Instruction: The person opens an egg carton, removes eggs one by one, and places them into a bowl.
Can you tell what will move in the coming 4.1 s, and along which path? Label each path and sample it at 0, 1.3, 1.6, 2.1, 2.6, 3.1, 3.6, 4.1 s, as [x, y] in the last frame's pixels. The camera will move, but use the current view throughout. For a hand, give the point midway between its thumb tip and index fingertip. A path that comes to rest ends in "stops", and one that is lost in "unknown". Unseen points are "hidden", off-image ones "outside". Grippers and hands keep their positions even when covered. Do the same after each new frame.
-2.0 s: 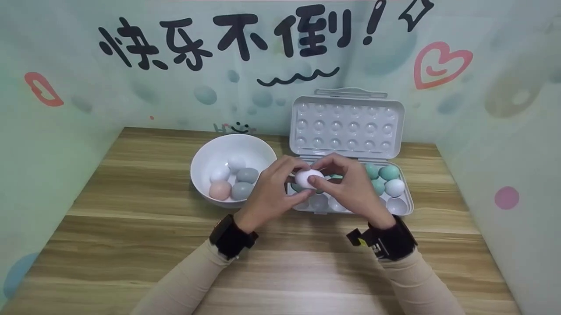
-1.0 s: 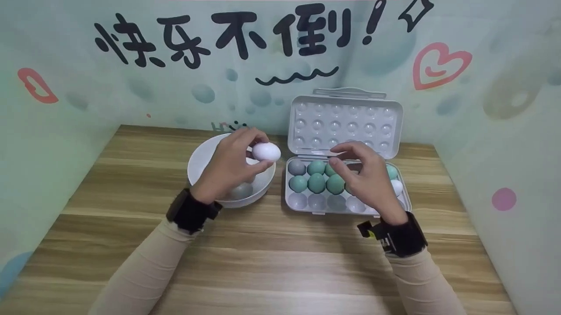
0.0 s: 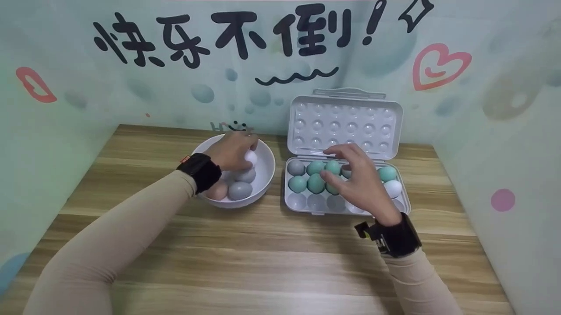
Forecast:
green egg: [297, 185] [297, 185] [297, 185] [297, 185] [297, 185] [294, 184] [300, 178] [297, 169]
left hand: [250, 152] [254, 146] [262, 146] [270, 159] stops
right hand: [321, 156] [314, 163] [307, 163] [293, 174] [288, 178] [293, 178] [296, 173] [296, 161]

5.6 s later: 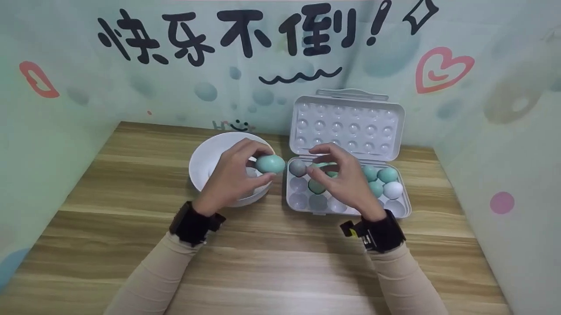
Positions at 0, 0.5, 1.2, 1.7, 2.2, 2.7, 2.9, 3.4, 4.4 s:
green egg: [270, 164] [259, 159] [257, 168] [258, 172] stops
left hand: [273, 159] [261, 155] [257, 164] [257, 168] [263, 160] [275, 153] [281, 159] [284, 166] [287, 167]
right hand: [307, 154] [316, 153] [315, 156] [314, 160] [317, 163] [313, 172] [310, 176] [309, 182] [314, 179]

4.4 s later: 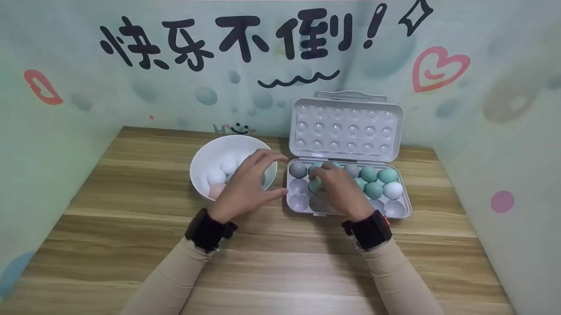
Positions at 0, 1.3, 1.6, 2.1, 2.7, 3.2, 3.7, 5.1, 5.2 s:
green egg: [316, 185] [292, 180] [290, 178] [279, 170] [243, 148] [223, 157] [216, 160] hidden hidden
left hand: [286, 169] [293, 174] [292, 172] [280, 165] [246, 144] [223, 151] [216, 151] [263, 150] [270, 151]
right hand: [313, 181] [292, 170] [291, 168] [314, 151] [325, 150] [325, 153] [324, 154] [328, 171] [329, 172]

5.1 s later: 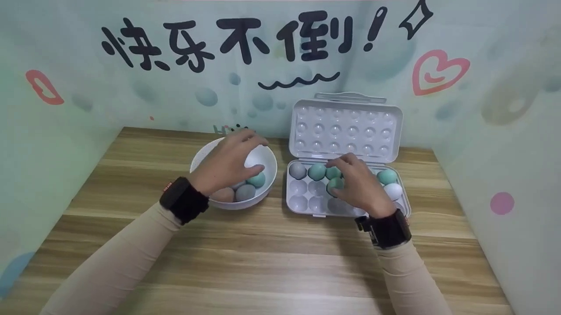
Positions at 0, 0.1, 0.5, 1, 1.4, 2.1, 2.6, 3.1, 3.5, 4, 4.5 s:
green egg: [335, 186] [335, 186] [335, 186] [334, 188] [333, 187] [331, 177] [311, 173] [301, 177] [299, 179] [293, 176] [268, 163]
left hand: [264, 151] [270, 153] [287, 164] [297, 172] [296, 173] [295, 169] [298, 168] [301, 172] [300, 173] [295, 169] [272, 158]
right hand: [328, 172] [329, 173] [330, 181] [330, 187] [331, 188] [326, 174] [307, 167] [300, 169] [300, 170] [314, 159] [328, 151]

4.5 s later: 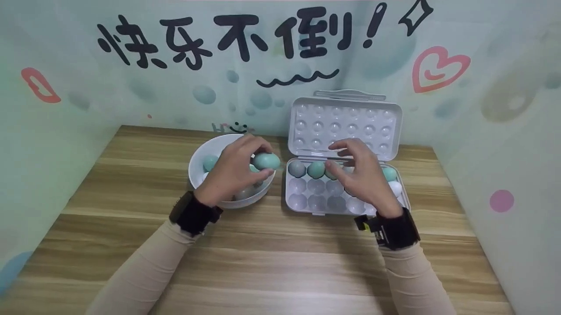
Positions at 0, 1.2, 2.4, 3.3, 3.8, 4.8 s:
green egg: [266, 162] [259, 181] stops
green egg: hidden [353, 187] [353, 187] [350, 186] [351, 185] [325, 171]
left hand: [270, 157] [259, 176] [286, 166] [300, 176] [304, 179] [301, 173]
right hand: [327, 149] [342, 148] [340, 167] [347, 182] [351, 186] [323, 165]

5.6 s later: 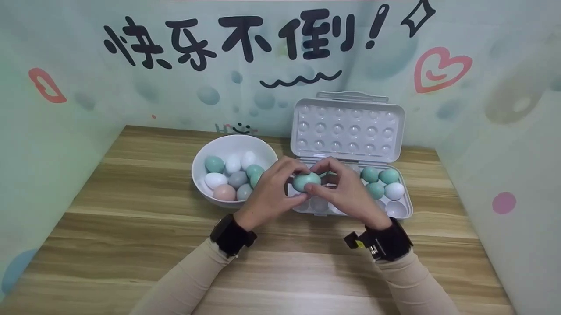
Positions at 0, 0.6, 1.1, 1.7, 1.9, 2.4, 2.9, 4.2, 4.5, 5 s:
green egg: [307, 182] [297, 175] [267, 155] [260, 153] [260, 156] stops
left hand: [307, 177] [300, 169] [270, 150] [262, 148] [262, 150] [265, 154] [266, 152] [303, 172] stops
right hand: [306, 174] [316, 164] [331, 158] [348, 156] [351, 155] [349, 157] [357, 157] [365, 179] [365, 184] [369, 191]

